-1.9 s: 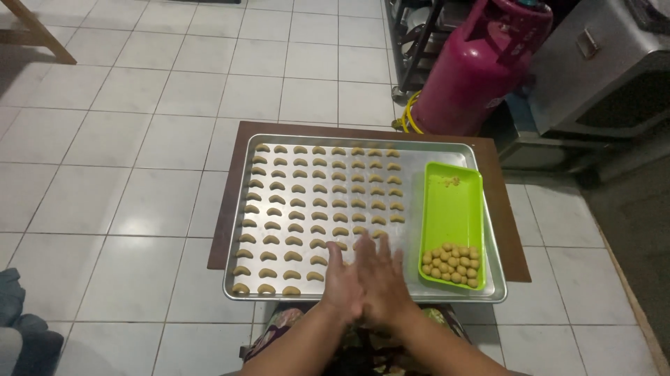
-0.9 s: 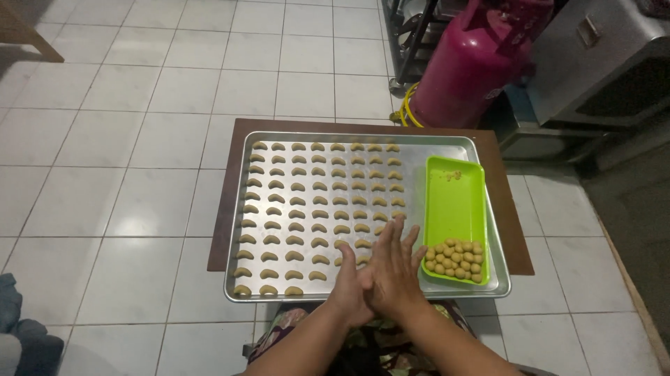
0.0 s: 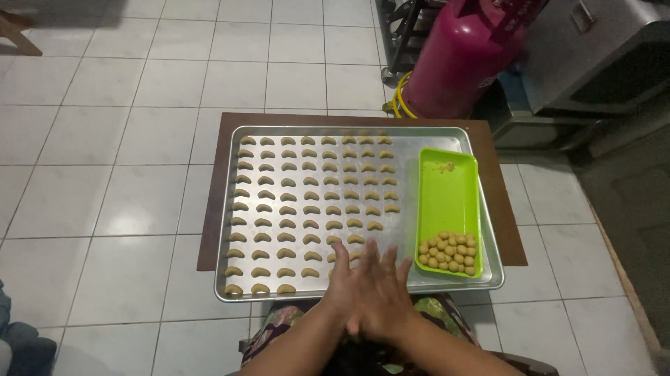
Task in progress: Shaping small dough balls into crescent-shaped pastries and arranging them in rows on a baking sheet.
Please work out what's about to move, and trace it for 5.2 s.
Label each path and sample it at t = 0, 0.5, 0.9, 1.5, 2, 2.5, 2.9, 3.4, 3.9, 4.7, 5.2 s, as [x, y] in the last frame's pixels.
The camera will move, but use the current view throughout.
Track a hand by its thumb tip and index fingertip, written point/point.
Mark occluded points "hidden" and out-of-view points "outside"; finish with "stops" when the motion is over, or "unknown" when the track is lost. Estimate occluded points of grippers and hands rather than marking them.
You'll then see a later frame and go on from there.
small pastry dough piece: hidden hidden hidden hidden [372, 281] [377, 270] [381, 262] [374, 238] [375, 232] stops
left hand: [334, 243]/[384, 239] [344, 251]/[400, 258] [342, 256]/[377, 252] [348, 257]/[385, 246] [342, 250]/[390, 257] [384, 268]/[383, 251] [358, 251]/[356, 240] [333, 243]/[330, 233] [338, 244]/[335, 236] [361, 237]/[393, 242] [347, 245]/[399, 245]
right hand: [346, 327]/[361, 250] [358, 275]/[394, 229] [350, 330]/[369, 261] [356, 324]/[374, 257] [380, 295]/[389, 262] [379, 306]/[381, 302] [381, 280]/[379, 268] [379, 251]/[378, 243] [426, 235]/[429, 227] [367, 272]/[368, 263] [373, 271]/[391, 220]

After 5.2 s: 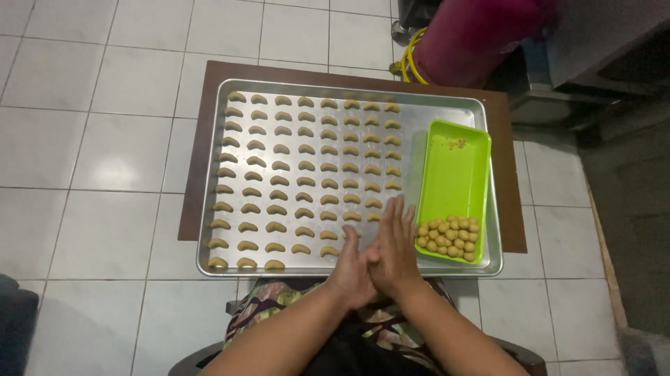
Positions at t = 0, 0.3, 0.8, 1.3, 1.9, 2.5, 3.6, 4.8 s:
left hand: [343, 225]/[399, 227] [344, 228]/[394, 226] [340, 233]/[374, 222] [342, 227]/[403, 229] [343, 218]/[398, 208] [344, 212]/[390, 205] [360, 203]/[369, 188] [297, 183]/[313, 175]
right hand: [370, 258]/[392, 202] [377, 252]/[403, 202] [345, 317]/[360, 243] [372, 265]/[401, 206] [364, 239]/[396, 193] [373, 257]/[388, 199] [378, 257]/[377, 244] [374, 250]/[371, 239]

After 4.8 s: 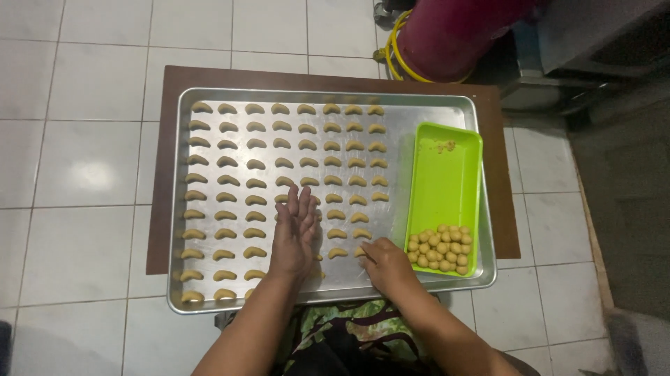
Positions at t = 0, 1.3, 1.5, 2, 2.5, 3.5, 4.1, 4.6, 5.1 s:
small pastry dough piece: hidden hidden hidden hidden hidden hidden hidden [379, 266] [386, 233]
left hand: [274, 202]/[294, 187] [363, 228]/[417, 237] [341, 235]/[408, 232] [349, 346]/[364, 256] [337, 241]/[385, 228] [333, 242]/[375, 226] [334, 237]/[395, 219] [346, 227]/[373, 218] [349, 217]/[348, 198]
right hand: [364, 259]/[360, 246] [390, 276]/[389, 215] [375, 285]/[394, 217] [372, 304]/[395, 227] [376, 269]/[408, 212] [375, 266]/[407, 208] [368, 277]/[389, 207] [375, 270]/[373, 257] [383, 237]/[386, 235]

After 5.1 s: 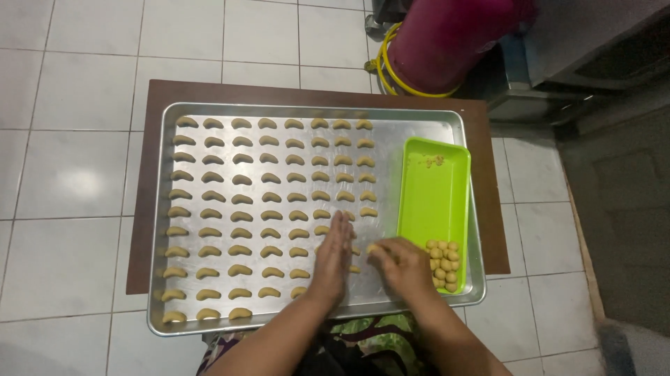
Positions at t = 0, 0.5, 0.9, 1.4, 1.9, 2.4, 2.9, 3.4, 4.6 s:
small pastry dough piece: [374, 249] [367, 229] stops
left hand: [337, 232]/[337, 212] [312, 219]/[318, 202] [325, 223]/[328, 208] [333, 228]/[341, 216] [325, 249]/[350, 228] [330, 258]/[381, 244] [335, 265]/[389, 244] [326, 260]/[376, 252] outside/[263, 292]
right hand: [372, 251]/[375, 249] [370, 236]/[372, 231] [432, 249]/[434, 237] [423, 249]/[427, 242] [335, 303]/[342, 250] [364, 314]/[391, 235] outside/[350, 292] [361, 312]/[388, 234] [283, 313]/[308, 244]

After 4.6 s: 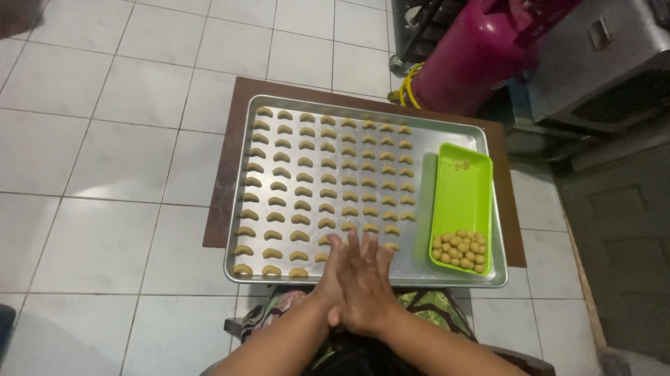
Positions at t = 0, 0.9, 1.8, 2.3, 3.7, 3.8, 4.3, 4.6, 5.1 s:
left hand: [334, 320]/[335, 242] [326, 234]/[373, 222] [317, 229]/[355, 224] [358, 238]/[347, 217] [317, 210]/[337, 207] [330, 216]/[347, 214] [333, 220]/[353, 218] [327, 215]/[355, 213] [309, 221]/[337, 213]
right hand: [336, 276]/[364, 215] [344, 287]/[361, 221] [350, 278]/[354, 255] [360, 268]/[356, 262] [364, 273]/[358, 268] [390, 260]/[387, 255] [447, 248]/[437, 248] [390, 241]/[392, 236] [320, 288]/[318, 225]

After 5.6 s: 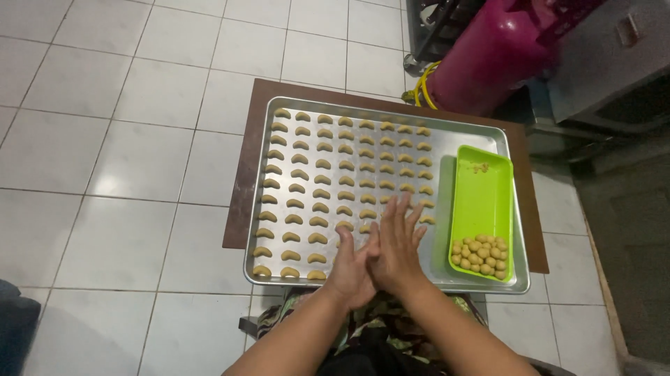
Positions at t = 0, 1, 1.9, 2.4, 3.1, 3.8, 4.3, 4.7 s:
small pastry dough piece: hidden hidden hidden [363, 259] [364, 252] [362, 251] [335, 276] [333, 278]
left hand: [335, 228]/[387, 225] [337, 231]/[397, 222] [332, 228]/[378, 210] [320, 225]/[370, 222] [347, 231]/[350, 207] [273, 186]/[284, 176] [242, 182]/[261, 176] [274, 186]/[295, 185]
right hand: [371, 247]/[395, 196] [358, 246]/[392, 203] [350, 288]/[366, 220] [361, 271]/[366, 246] [365, 258]/[361, 242] [366, 254]/[363, 244] [338, 279]/[337, 270] [336, 280]/[334, 276]

